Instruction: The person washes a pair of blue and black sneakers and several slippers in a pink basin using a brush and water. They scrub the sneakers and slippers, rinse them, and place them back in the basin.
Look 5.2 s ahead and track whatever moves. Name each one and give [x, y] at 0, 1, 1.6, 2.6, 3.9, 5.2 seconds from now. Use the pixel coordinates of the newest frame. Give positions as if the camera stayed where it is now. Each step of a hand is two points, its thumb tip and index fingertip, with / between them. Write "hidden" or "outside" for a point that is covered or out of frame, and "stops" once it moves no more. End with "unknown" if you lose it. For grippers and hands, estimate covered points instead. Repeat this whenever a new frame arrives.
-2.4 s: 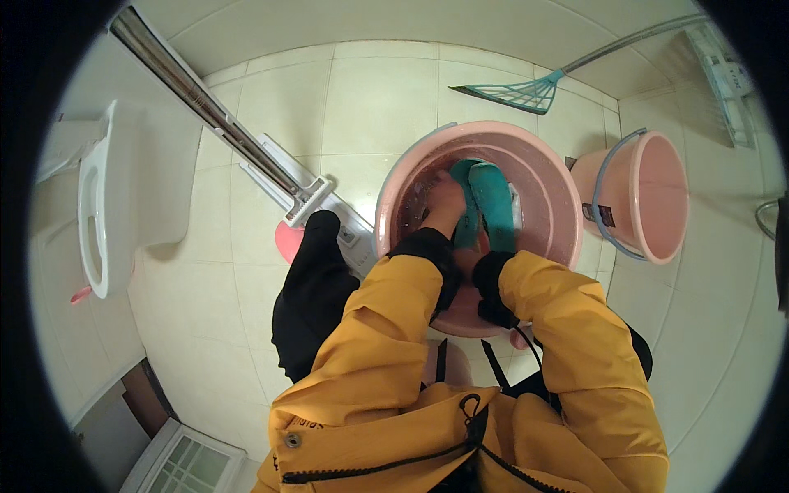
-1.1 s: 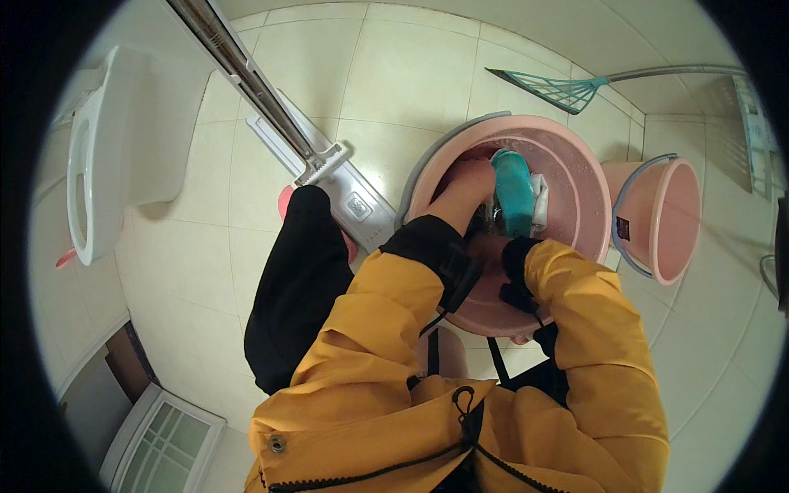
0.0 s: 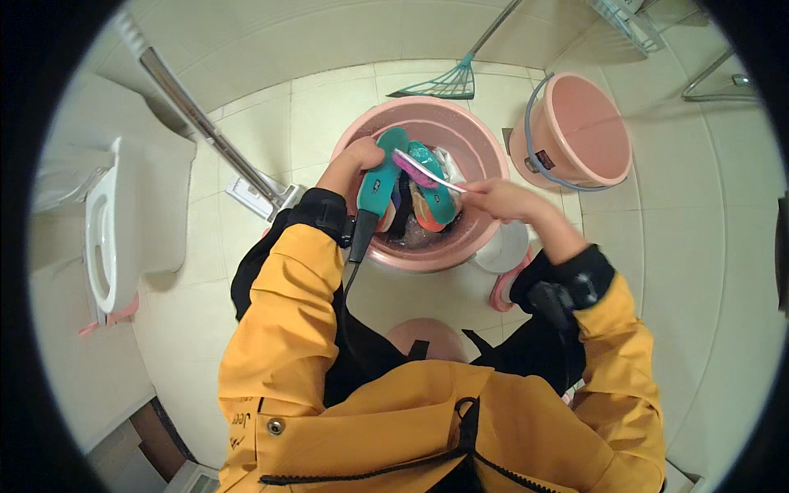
teal shoe insole: [381, 176] [385, 174] [390, 178] [393, 183] [413, 201] [411, 215]
white scrub brush with pink bristles: [429, 175] [523, 188] [496, 253] [424, 183] [415, 166] [405, 151]
left hand: [376, 163]/[374, 156] [385, 165]/[389, 146] [387, 170]/[398, 138] [360, 135]/[399, 131] [381, 153]/[413, 154] [374, 147]/[404, 144]
right hand: [472, 205]/[458, 198] [560, 221]/[546, 207] [505, 270]/[506, 267] [476, 218]/[460, 192] [410, 183]/[423, 150] [403, 164]/[414, 141]

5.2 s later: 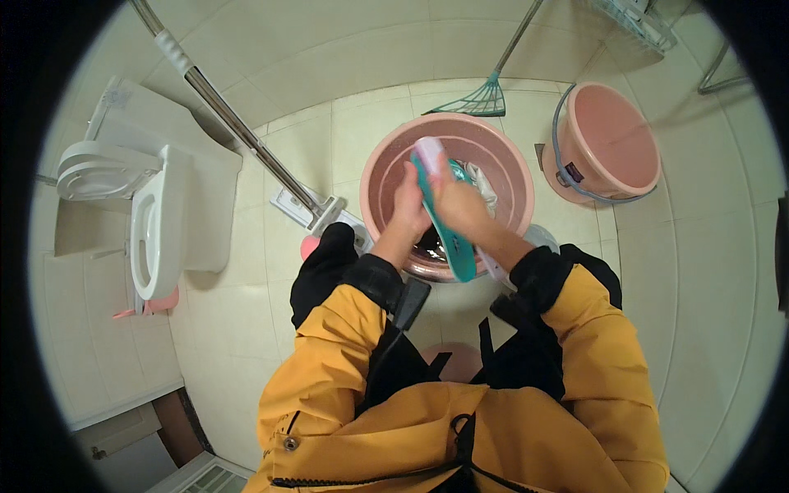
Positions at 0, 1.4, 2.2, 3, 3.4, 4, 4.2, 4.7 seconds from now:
teal shoe insole: [441, 224] [417, 162] [461, 187] [439, 196] [445, 177] [437, 178] stops
white scrub brush with pink bristles: [434, 164] [505, 177] [424, 178] [441, 153] [413, 174] [414, 184] [409, 182] [415, 177]
left hand: [406, 161]/[434, 158] [375, 142]/[386, 139] [408, 162]/[430, 159] [411, 165]/[432, 161] [403, 168]/[422, 162] [395, 172]/[417, 167] [390, 170]/[411, 164] [392, 164]/[412, 156]
right hand: [432, 176]/[443, 154] [488, 164]/[501, 147] [428, 173]/[438, 156] [433, 172]/[442, 155] [423, 177]/[431, 158] [416, 191]/[427, 160] [413, 187]/[422, 163] [418, 180]/[428, 157]

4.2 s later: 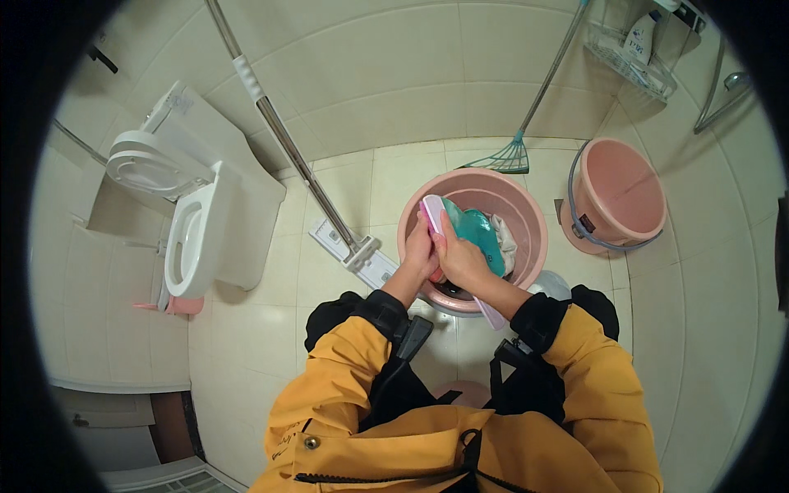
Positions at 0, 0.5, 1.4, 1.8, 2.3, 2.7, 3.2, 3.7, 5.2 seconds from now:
teal shoe insole: [459, 219] [462, 219] [446, 220] [458, 208] [447, 212] [460, 226] [452, 229] [446, 244] [462, 236]
white scrub brush with pink bristles: [440, 224] [445, 221] [459, 206] [444, 210] [484, 200] [482, 187] [469, 192] [449, 218] [473, 212]
left hand: [424, 214]/[443, 210] [426, 208]/[444, 203] [426, 206]/[444, 202] [427, 204]/[441, 197] [408, 195]/[428, 190] [404, 195]/[446, 196] [442, 251]/[459, 211] [443, 249]/[454, 219] [449, 255]/[461, 220]
right hand: [443, 228]/[452, 209] [448, 223]/[457, 205] [451, 216]/[464, 191] [448, 217]/[459, 192] [473, 200]/[489, 184] [478, 207]/[478, 177] [461, 208]/[473, 176] [453, 231]/[461, 208] [464, 230]/[474, 211]

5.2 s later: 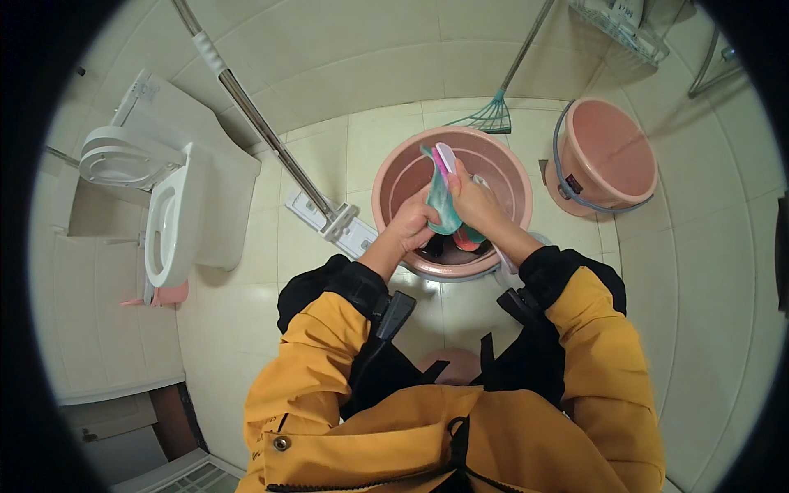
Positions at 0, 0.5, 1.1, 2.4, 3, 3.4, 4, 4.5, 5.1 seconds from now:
teal shoe insole: [440, 197] [438, 198] [444, 189] [442, 194] [450, 206] [443, 195] [436, 220] [432, 219] [444, 221]
white scrub brush with pink bristles: [451, 171] [448, 174] [483, 174] [449, 168] [461, 161] [471, 176] [452, 177] [437, 181] [448, 170]
left hand: [428, 218]/[439, 181] [432, 218]/[450, 185] [433, 220]/[445, 179] [440, 175]/[446, 163] [449, 210]/[452, 175] [435, 181]/[435, 160] [433, 191]/[444, 180] [438, 193]/[447, 177] [445, 191]/[455, 179]
right hand: [442, 190]/[453, 170] [444, 189]/[454, 167] [469, 164]/[482, 144] [448, 179]/[459, 156] [457, 175]/[469, 150] [448, 178]/[468, 144] [446, 194]/[450, 169] [438, 190]/[442, 172] [448, 179]/[455, 157]

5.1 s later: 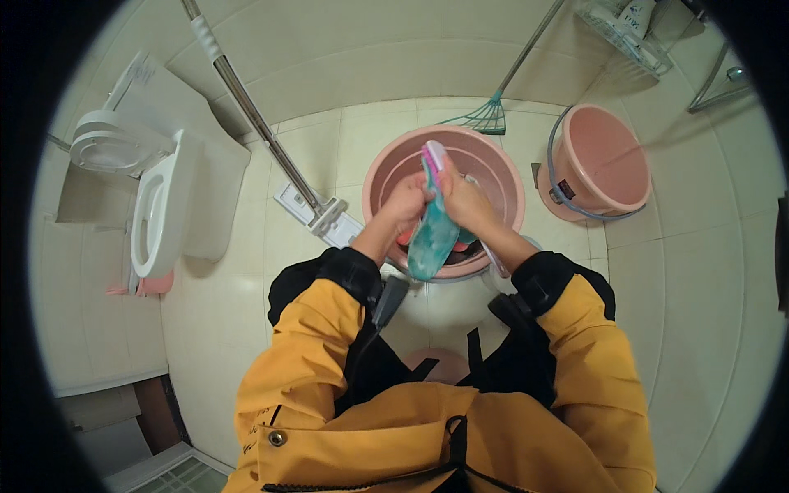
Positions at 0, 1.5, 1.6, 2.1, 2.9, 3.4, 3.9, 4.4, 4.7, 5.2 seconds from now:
teal shoe insole: [435, 221] [422, 219] [437, 223] [438, 217] [437, 209] [435, 203] [433, 211] [423, 176] [421, 176] [426, 217]
white scrub brush with pink bristles: [441, 169] [429, 183] [450, 170] [450, 165] [447, 159] [441, 160] [441, 164] [472, 178] [476, 164] [441, 152]
left hand: [438, 190]/[449, 178] [425, 192]/[435, 171] [433, 201]/[448, 181] [431, 190]/[441, 167] [432, 189]/[442, 165] [434, 185]/[442, 163] [436, 183]/[442, 161] [397, 147]/[402, 139] [389, 150]/[401, 144] [433, 219]/[453, 190]
right hand: [442, 178]/[449, 156] [429, 197]/[435, 176] [442, 184]/[452, 162] [446, 177]/[459, 155] [447, 176]/[457, 154] [436, 182]/[444, 156] [445, 177]/[454, 155] [451, 191]/[457, 169] [458, 179]/[461, 156] [449, 180]/[444, 141]

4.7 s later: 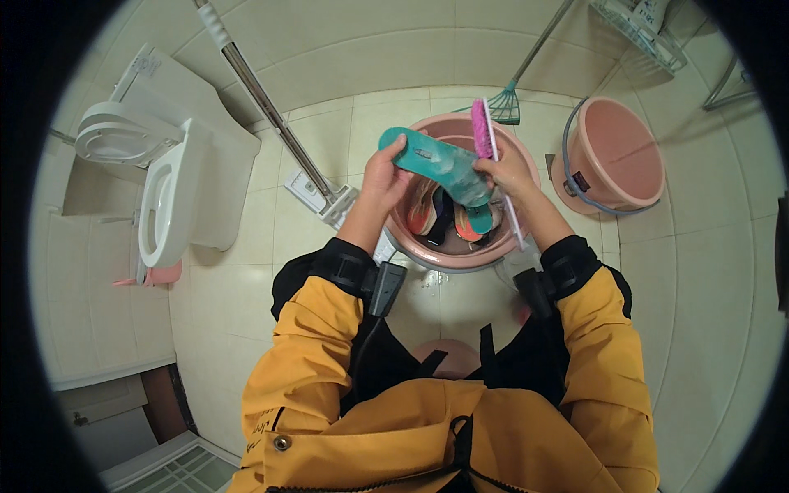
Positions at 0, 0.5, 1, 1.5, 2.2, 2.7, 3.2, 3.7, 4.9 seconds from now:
teal shoe insole: [438, 164] [443, 205] [435, 200] [443, 175] [450, 197] [458, 194] [446, 198] [440, 200] [446, 203]
white scrub brush with pink bristles: [493, 153] [458, 140] [435, 172] [436, 174] [463, 164] [510, 170] [474, 143] [436, 176] [457, 156]
left hand: [406, 137]/[417, 132] [451, 208]/[471, 179] [437, 197]/[450, 166] [439, 198]/[452, 164] [440, 213]/[461, 173] [455, 216]/[473, 175] [450, 195]/[457, 161] [439, 201]/[452, 173] [445, 201]/[458, 171]
right hand: [475, 167]/[478, 145] [467, 168]/[461, 129] [439, 184]/[447, 160] [439, 188]/[446, 169] [456, 177]/[468, 160] [487, 156]/[494, 146] [475, 152]/[489, 127] [441, 190]/[450, 170] [456, 163]/[468, 155]

